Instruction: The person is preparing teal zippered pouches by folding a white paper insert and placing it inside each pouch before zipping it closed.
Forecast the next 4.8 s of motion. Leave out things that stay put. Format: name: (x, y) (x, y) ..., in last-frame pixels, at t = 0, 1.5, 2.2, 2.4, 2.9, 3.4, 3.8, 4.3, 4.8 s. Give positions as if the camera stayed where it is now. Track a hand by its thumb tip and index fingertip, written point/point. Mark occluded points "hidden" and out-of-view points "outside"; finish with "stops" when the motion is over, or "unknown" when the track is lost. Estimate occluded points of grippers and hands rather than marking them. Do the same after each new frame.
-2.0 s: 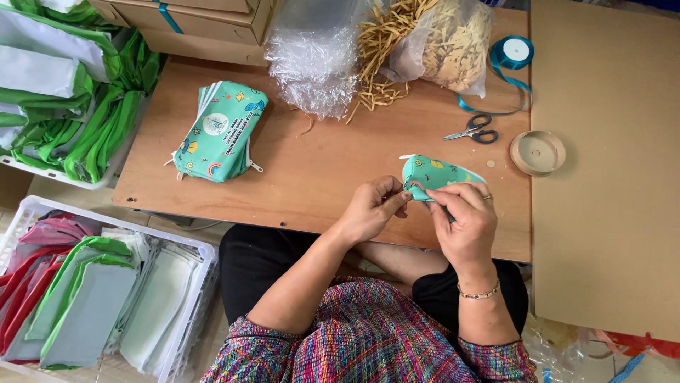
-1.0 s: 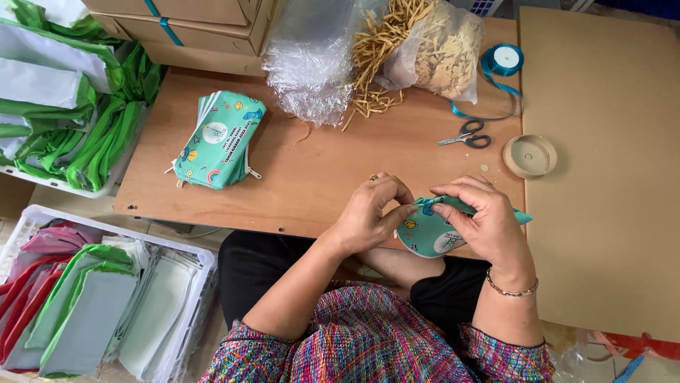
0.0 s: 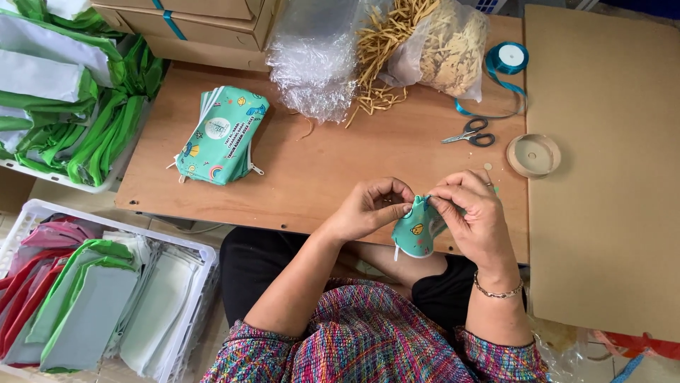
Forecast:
teal printed zippered pouch: (427, 221) (410, 142) (416, 148) (406, 155) (389, 149) (376, 169) (379, 169) (382, 175) (403, 192)
left hand: (412, 209)/(412, 201) (407, 196)/(404, 184) (417, 200)/(412, 201) (412, 201)/(405, 202) (408, 184)/(407, 197) (404, 189)/(402, 203) (416, 194)/(410, 198) (402, 174)/(400, 205) (411, 183)/(398, 165)
right hand: (431, 194)/(428, 198) (424, 194)/(414, 195) (428, 178)/(429, 196) (422, 182)/(425, 200) (426, 183)/(425, 186) (421, 196)/(418, 205) (427, 188)/(424, 186) (423, 182)/(427, 203) (433, 191)/(431, 197)

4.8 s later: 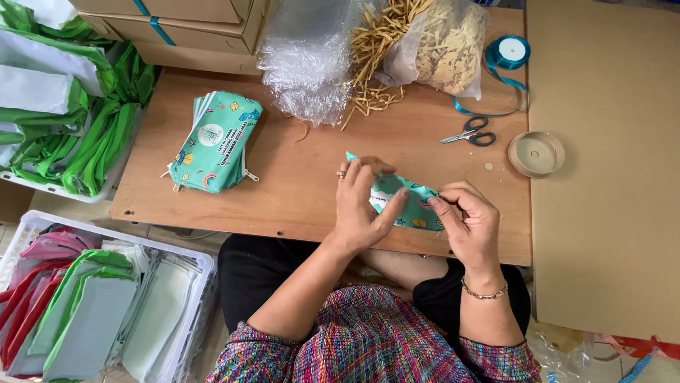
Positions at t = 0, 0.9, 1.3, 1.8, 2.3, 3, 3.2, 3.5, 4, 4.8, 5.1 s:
teal printed zippered pouch: (399, 198) (383, 202) (387, 208) (384, 222) (380, 225) (382, 227) (384, 229) (387, 227) (394, 228) (397, 228) (416, 225)
left hand: (406, 189)/(393, 170) (413, 204)/(412, 198) (414, 203)/(414, 197) (415, 203)/(411, 191) (409, 197)/(409, 194) (403, 198)/(411, 193) (409, 199)/(411, 199) (409, 201)/(408, 176) (410, 197)/(409, 179) (414, 190)/(414, 189) (413, 181)/(415, 177)
right hand: (430, 197)/(428, 203) (425, 203)/(424, 201) (427, 203)/(427, 200) (438, 193)/(441, 196) (433, 198)/(426, 194) (421, 201)/(421, 202) (429, 194)/(427, 198) (428, 201)/(428, 202) (431, 198)/(428, 199) (426, 196)/(425, 198) (443, 190)/(448, 192)

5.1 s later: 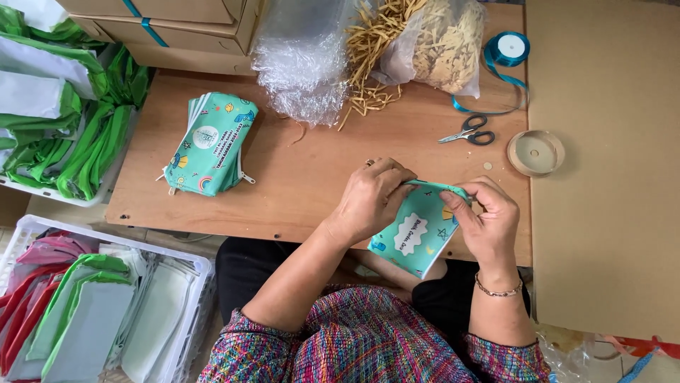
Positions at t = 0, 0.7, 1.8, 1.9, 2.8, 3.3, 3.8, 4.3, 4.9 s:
teal printed zippered pouch: (415, 228) (411, 193) (403, 183) (405, 185) (405, 185) (407, 185) (409, 185) (421, 194) (428, 196)
left hand: (412, 182)/(414, 178) (406, 174)/(399, 158) (411, 193)/(394, 156) (416, 190)/(393, 156) (415, 188)/(393, 156) (376, 163)/(364, 154) (378, 154)/(374, 153) (394, 172)/(389, 153) (405, 179)/(397, 171)
right hand: (442, 192)/(447, 194) (439, 178)/(451, 166) (411, 186)/(435, 159) (440, 182)/(456, 162) (428, 162)/(443, 163) (431, 183)/(458, 161) (432, 185)/(451, 165) (396, 161)/(410, 169) (406, 167)/(410, 175)

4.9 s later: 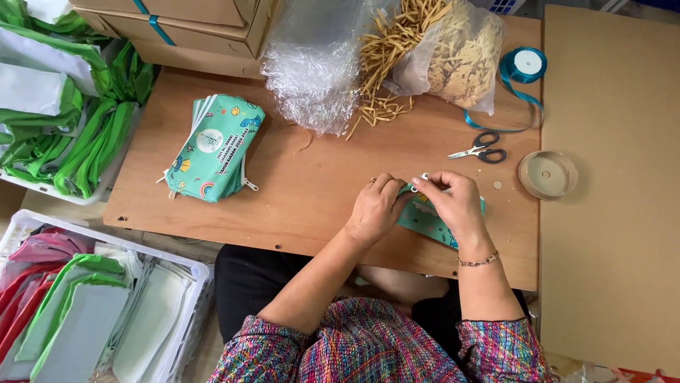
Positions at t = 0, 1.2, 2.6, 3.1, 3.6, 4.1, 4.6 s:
teal printed zippered pouch: (435, 214) (434, 198) (414, 203) (419, 207) stops
left hand: (411, 194)/(404, 186) (397, 195)/(390, 195) (383, 194)/(370, 181) (407, 221)/(394, 181) (409, 221)/(397, 181) (411, 223)/(396, 181) (383, 206)/(369, 191)
right hand: (414, 183)/(417, 191) (406, 190)/(414, 198) (434, 192)/(454, 166) (422, 207)/(445, 180) (424, 223)/(448, 193) (436, 209)/(463, 182) (439, 192)/(438, 176)

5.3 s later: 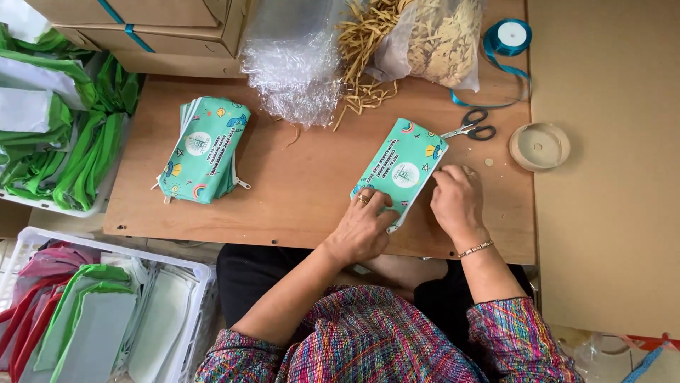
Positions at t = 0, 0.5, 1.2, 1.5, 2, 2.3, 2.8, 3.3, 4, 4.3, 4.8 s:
teal printed zippered pouch: (399, 173) (403, 177) (397, 181) (382, 180) stops
left hand: (384, 221)/(394, 217) (392, 207)/(394, 173) (401, 205)/(397, 177) (395, 198)/(376, 168) (408, 193)/(394, 165) (408, 194)/(395, 164) (407, 194)/(394, 164) (406, 192)/(395, 165) (406, 194)/(405, 164) (406, 194)/(405, 165) (404, 199)/(390, 165)
right hand: (441, 184)/(434, 175) (366, 191)/(376, 163) (385, 163)/(397, 136) (418, 170)/(423, 163) (404, 236)/(406, 228) (407, 233)/(408, 232) (413, 222)/(416, 222) (416, 195)/(421, 194) (422, 163)/(427, 162) (425, 144)/(433, 142) (382, 170)/(385, 150)

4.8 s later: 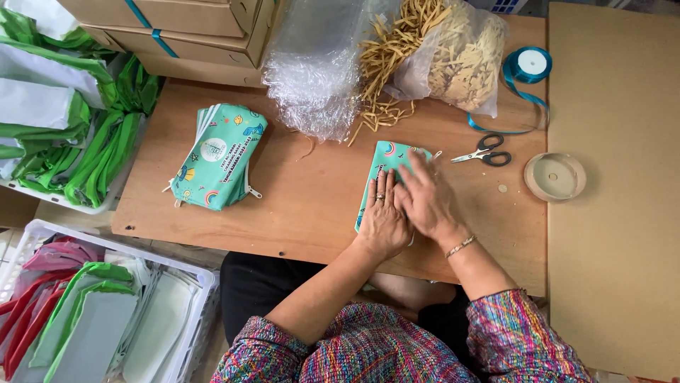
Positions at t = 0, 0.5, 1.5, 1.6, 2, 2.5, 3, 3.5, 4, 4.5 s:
teal printed zippered pouch: (394, 191) (393, 190) (394, 205) (393, 205) (396, 199) (411, 182) (400, 210) (399, 209) (377, 203) (369, 202)
left hand: (415, 216)/(403, 181) (417, 222)/(408, 184) (391, 220)/(388, 185) (395, 218)/(385, 185) (360, 195)/(342, 165) (360, 186)/(359, 184) (376, 220)/(376, 185) (387, 223)/(375, 184) (385, 219)/(359, 203) (359, 212)/(324, 191)
right hand: (395, 186)/(399, 166) (379, 187)/(382, 161) (374, 213)/(387, 183) (396, 203)/(413, 173) (429, 194)/(452, 163) (463, 195)/(465, 189) (361, 238)/(375, 207) (438, 209)/(459, 188) (420, 211)/(429, 186) (400, 226)/(402, 217)

